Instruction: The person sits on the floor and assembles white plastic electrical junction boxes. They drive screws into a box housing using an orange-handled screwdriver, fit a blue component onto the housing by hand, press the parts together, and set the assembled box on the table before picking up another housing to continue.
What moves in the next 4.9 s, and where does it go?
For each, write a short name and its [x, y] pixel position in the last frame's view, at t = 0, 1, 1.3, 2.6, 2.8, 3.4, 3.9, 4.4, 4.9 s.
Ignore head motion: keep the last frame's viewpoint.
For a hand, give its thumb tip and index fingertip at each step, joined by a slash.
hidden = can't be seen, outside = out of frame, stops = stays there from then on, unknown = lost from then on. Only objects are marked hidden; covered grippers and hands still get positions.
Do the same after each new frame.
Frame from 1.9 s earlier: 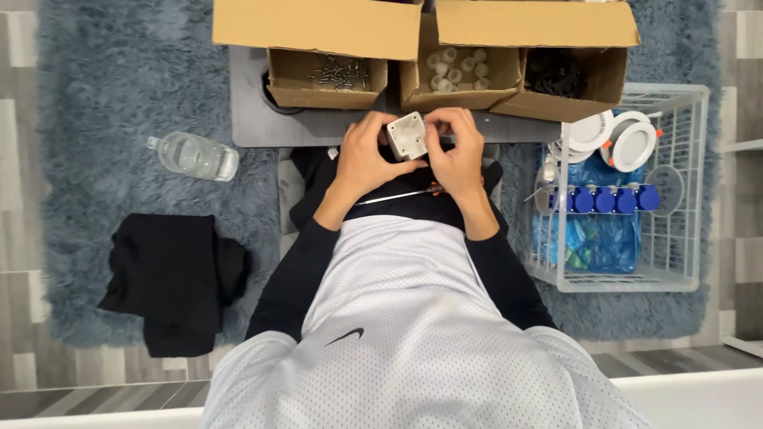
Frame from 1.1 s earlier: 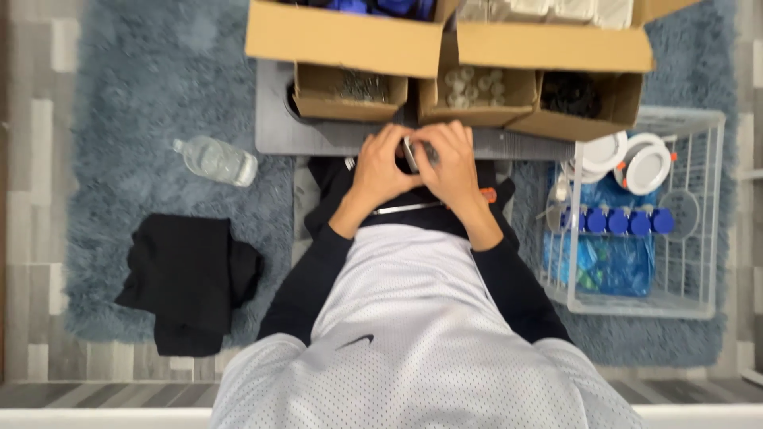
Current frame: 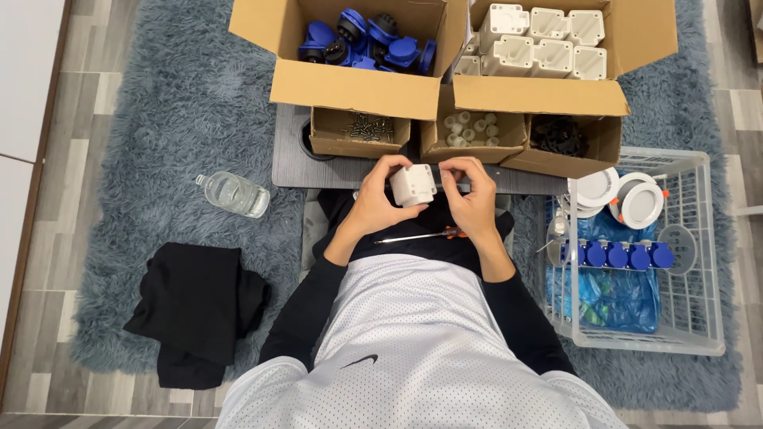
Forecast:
right hand: [444, 170]/[440, 167] [437, 173]/[434, 170] [439, 174]/[436, 171] [417, 194]/[412, 190] [417, 190]/[410, 187] [417, 187]/[410, 188] [416, 187]/[411, 189] [419, 187]/[411, 189] [424, 181]/[415, 180]

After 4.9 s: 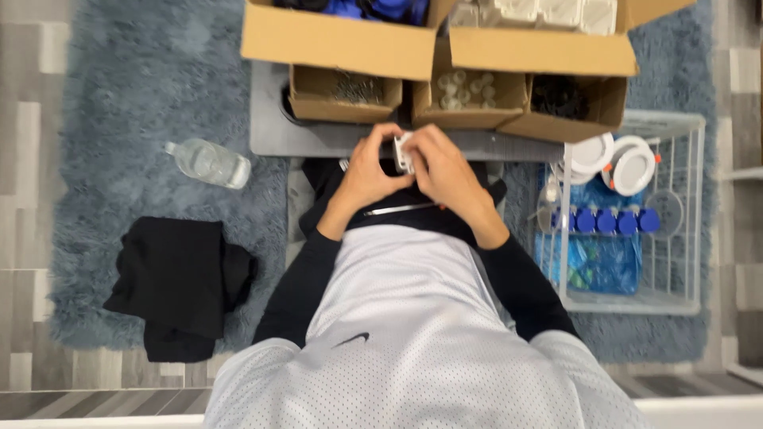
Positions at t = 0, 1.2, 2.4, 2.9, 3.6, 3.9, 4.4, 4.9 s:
white plastic junction box housing: [407, 151] [408, 157] [408, 160] [397, 172] [413, 178] [415, 174] [418, 175] [410, 176]
left hand: [413, 180]/[400, 134] [412, 185]/[398, 141] [414, 185]/[397, 142] [399, 168]/[407, 146] [415, 205]/[411, 167] [408, 193]/[403, 151] [411, 196]/[407, 155] [409, 195]/[404, 148]
right hand: [416, 154]/[407, 152] [428, 146]/[417, 144] [431, 149]/[421, 147] [445, 150]/[437, 146] [427, 180]/[421, 152] [417, 195]/[425, 151] [428, 186]/[432, 148] [422, 192]/[431, 143]

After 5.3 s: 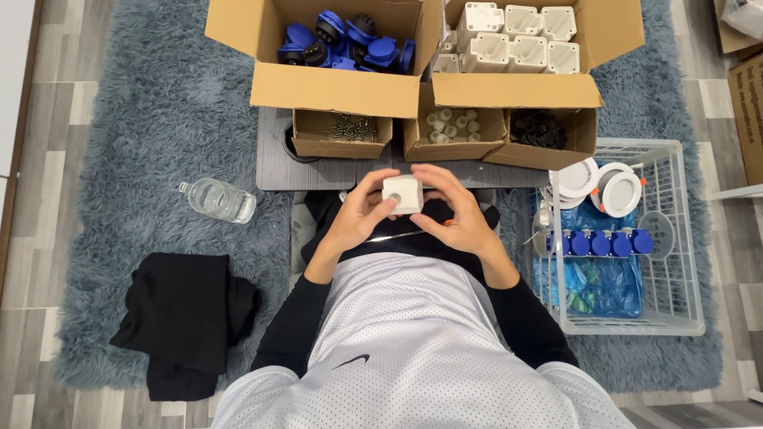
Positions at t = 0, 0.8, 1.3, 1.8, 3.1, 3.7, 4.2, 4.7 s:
white plastic junction box housing: [402, 194] [409, 194] [404, 191] [404, 193] [403, 202] [455, 67] [438, 15] [443, 9]
left hand: [394, 203]/[397, 173] [402, 218]/[394, 168] [403, 217]/[397, 173] [399, 214]/[396, 171] [408, 224]/[406, 183] [394, 221]/[395, 192] [327, 188]/[321, 166] [223, 169]/[208, 151]
right hand: [411, 216]/[414, 172] [421, 206]/[418, 169] [415, 208]/[415, 165] [411, 216]/[415, 165] [419, 202]/[411, 172] [487, 97]/[491, 39] [463, 25]/outside [461, 23]/[461, 10]

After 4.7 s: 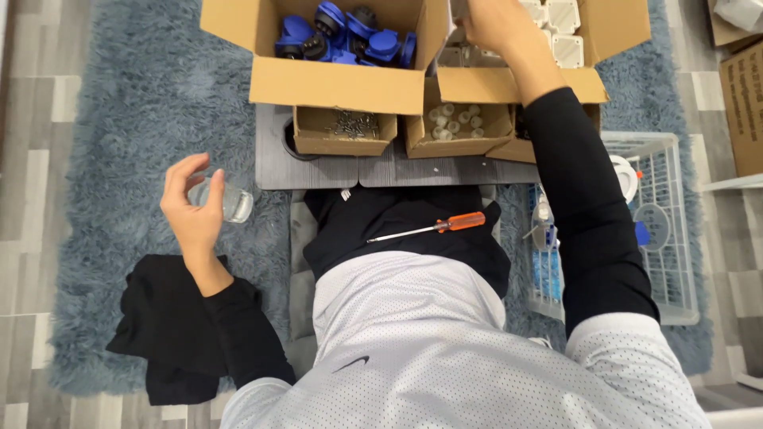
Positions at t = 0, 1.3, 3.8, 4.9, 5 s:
white plastic junction box housing: [460, 12] [456, 27] stops
clear glass water jug: [219, 201] [138, 232] [499, 401] [75, 171] [73, 170]
left hand: [223, 177]/[207, 159] [214, 211]/[46, 192] outside [136, 134]/outside [128, 133]/outside
right hand: [471, 19]/[472, 6] [399, 241]/[396, 235] [389, 222]/[401, 223] [401, 237]/[417, 242] [402, 237]/[417, 241]

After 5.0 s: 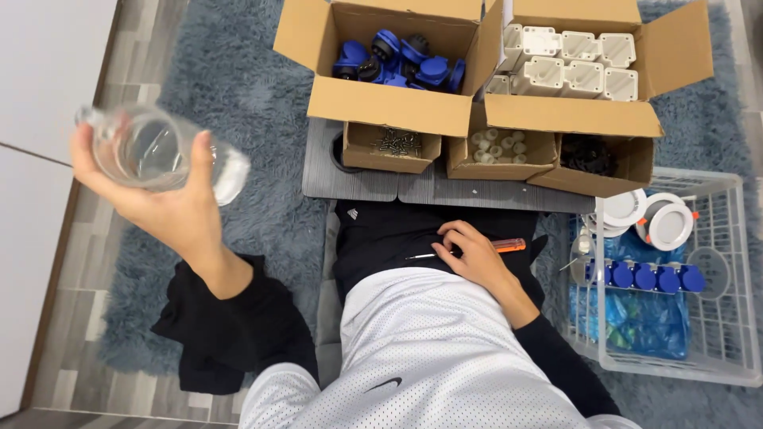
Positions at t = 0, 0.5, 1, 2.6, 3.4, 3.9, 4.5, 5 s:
clear glass water jug: [163, 153] [221, 197] [243, 202] stops
white socket box with blue cap: [598, 272] [598, 272] [598, 272] [598, 272] [629, 263] [503, 232] [445, 191] [447, 193]
left hand: [209, 125]/[74, 128] [242, 184]/[187, 181] [263, 191]/[214, 186] [285, 165]/[273, 168] [337, 173]/[326, 157] [461, 242]/[458, 195] [447, 209]/[447, 177] [442, 199]/[448, 179]
right hand: [437, 248]/[451, 254] [437, 265]/[444, 260] [406, 266]/[413, 263] [664, 290]/[685, 287] [630, 291]/[636, 249] [502, 260]/[510, 207] [477, 214]/[481, 192] [480, 213]/[488, 192]

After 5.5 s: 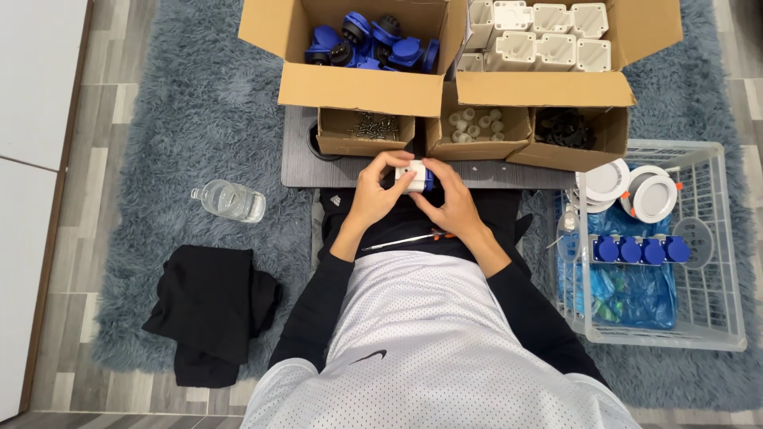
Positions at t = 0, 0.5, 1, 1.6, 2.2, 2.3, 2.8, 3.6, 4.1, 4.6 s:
left hand: [414, 176]/[409, 167] [409, 176]/[418, 164] [427, 175]/[404, 168] [416, 176]/[402, 170] [408, 177]/[411, 168] [412, 176]/[406, 168] [405, 178]/[415, 165] [406, 178]/[420, 172] [449, 152]/[447, 149] [446, 180]/[441, 169]

